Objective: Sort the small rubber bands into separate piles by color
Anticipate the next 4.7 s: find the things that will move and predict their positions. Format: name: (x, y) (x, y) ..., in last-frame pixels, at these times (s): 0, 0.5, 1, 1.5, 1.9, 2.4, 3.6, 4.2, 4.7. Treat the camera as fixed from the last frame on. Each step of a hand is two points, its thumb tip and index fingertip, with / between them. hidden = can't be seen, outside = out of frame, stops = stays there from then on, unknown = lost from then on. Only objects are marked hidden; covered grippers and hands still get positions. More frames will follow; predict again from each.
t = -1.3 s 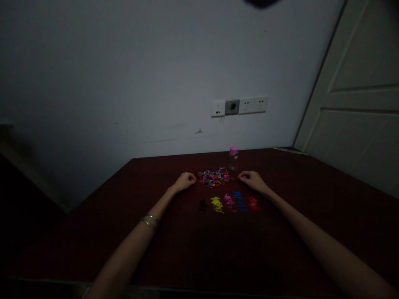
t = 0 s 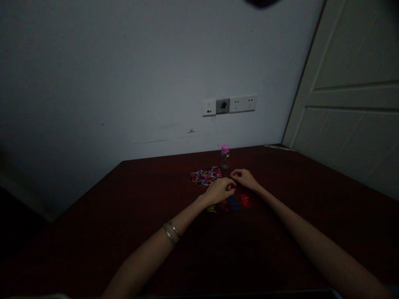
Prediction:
left hand: (234, 191)/(237, 187) (184, 166)/(184, 168) (177, 169)/(178, 170) (178, 170)/(179, 171) (179, 170)/(179, 171) (179, 171)/(179, 171) (184, 174)/(185, 174) (192, 180)/(192, 179) (191, 174)/(192, 173)
right hand: (233, 176)/(231, 177) (232, 176)/(231, 178) (230, 177)/(228, 178) (222, 182)/(220, 180) (222, 180)/(222, 179) (223, 177)/(222, 178) (232, 177)/(232, 178) (236, 175)/(235, 176) (235, 175)/(235, 176)

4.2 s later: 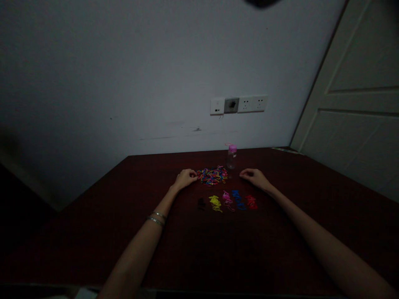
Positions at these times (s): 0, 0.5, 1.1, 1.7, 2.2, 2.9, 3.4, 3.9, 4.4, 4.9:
small red rubber band: (198, 177) (198, 172) (235, 185) hidden hidden hidden hidden hidden hidden hidden
small red rubber band: hidden hidden hidden hidden hidden hidden (225, 179) (237, 180) (245, 191) hidden
left hand: (197, 178)/(197, 177) (196, 172)/(197, 171) (233, 184)/(235, 184) (237, 181)/(239, 182) (190, 162)/(193, 168) (192, 167)/(195, 172) (192, 167)/(195, 171) (192, 167)/(194, 172) (192, 167)/(194, 172) (196, 171)/(197, 171)
right hand: (241, 176)/(240, 176) (241, 176)/(241, 176) (241, 176)/(240, 177) (241, 177)/(240, 177) (241, 176)/(240, 177) (223, 181)/(227, 182) (226, 180)/(226, 180) (240, 177)/(239, 180) (250, 190)/(246, 190) (245, 174)/(245, 176)

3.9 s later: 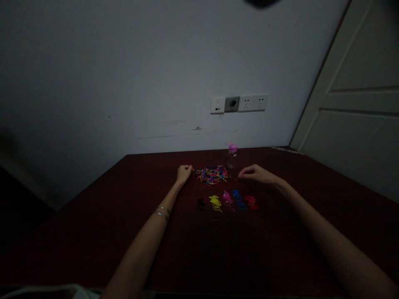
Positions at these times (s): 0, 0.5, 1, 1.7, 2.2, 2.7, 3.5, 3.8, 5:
small red rubber band: (237, 179) (245, 191) hidden hidden hidden hidden hidden hidden hidden
left hand: (191, 167)/(194, 171) (191, 167)/(194, 171) (195, 170)/(197, 171) (196, 173)/(197, 172) (195, 172)/(197, 172) (196, 174)/(196, 173) (195, 168)/(194, 170) (195, 167)/(194, 169) (195, 170)/(196, 169)
right hand: (240, 176)/(239, 179) (250, 190)/(246, 190) (245, 173)/(245, 176) stops

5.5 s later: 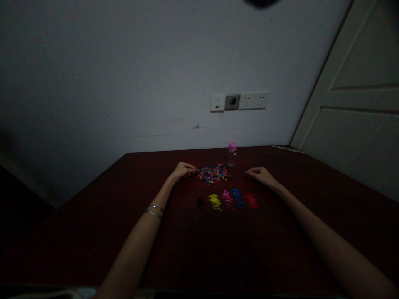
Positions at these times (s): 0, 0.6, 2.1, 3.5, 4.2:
small yellow rubber band: hidden hidden (227, 179) (215, 194) hidden
left hand: (195, 171)/(195, 170) (194, 169)/(194, 169) (190, 162)/(191, 163) (187, 167)/(188, 168) (188, 169)/(189, 169)
right hand: (247, 173)/(246, 175) (247, 172)/(245, 175) (230, 180)/(230, 178) (219, 192)/(215, 191) (241, 172)/(241, 175)

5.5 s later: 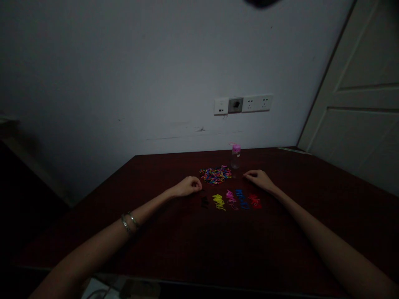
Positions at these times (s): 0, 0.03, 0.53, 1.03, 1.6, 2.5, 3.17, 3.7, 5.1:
small yellow rubber band: hidden hidden hidden hidden hidden hidden (221, 170) (220, 165) (220, 196)
left hand: (199, 189)/(202, 191) (199, 191)/(202, 192) (197, 181)/(198, 184) (190, 167)/(190, 170) (191, 169)/(191, 172) (191, 170)/(192, 172) (192, 169)/(192, 171) (223, 172)/(223, 173) (200, 166)/(201, 166)
right hand: (245, 176)/(244, 177) (246, 176)/(243, 177) (245, 176)/(243, 177) (246, 177)/(243, 178) (227, 180)/(226, 179) (227, 172)/(228, 174) (224, 168)/(225, 170) (222, 164)/(222, 166) (221, 194)/(220, 197)

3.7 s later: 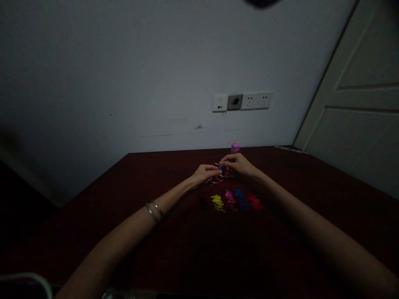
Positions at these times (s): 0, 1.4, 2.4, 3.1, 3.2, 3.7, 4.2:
small yellow rubber band: (219, 164) (218, 196) hidden hidden hidden hidden hidden
small pink rubber band: hidden hidden hidden hidden (200, 175) (200, 170) (212, 173)
left hand: (222, 172)/(222, 172) (198, 165)/(199, 165) (197, 170)/(197, 172) (200, 177)/(198, 177) (200, 176)/(198, 177) (199, 169)/(198, 169) (212, 173)/(212, 173)
right hand: (222, 164)/(220, 165) (220, 195)/(219, 197) (245, 174)/(244, 176) stops

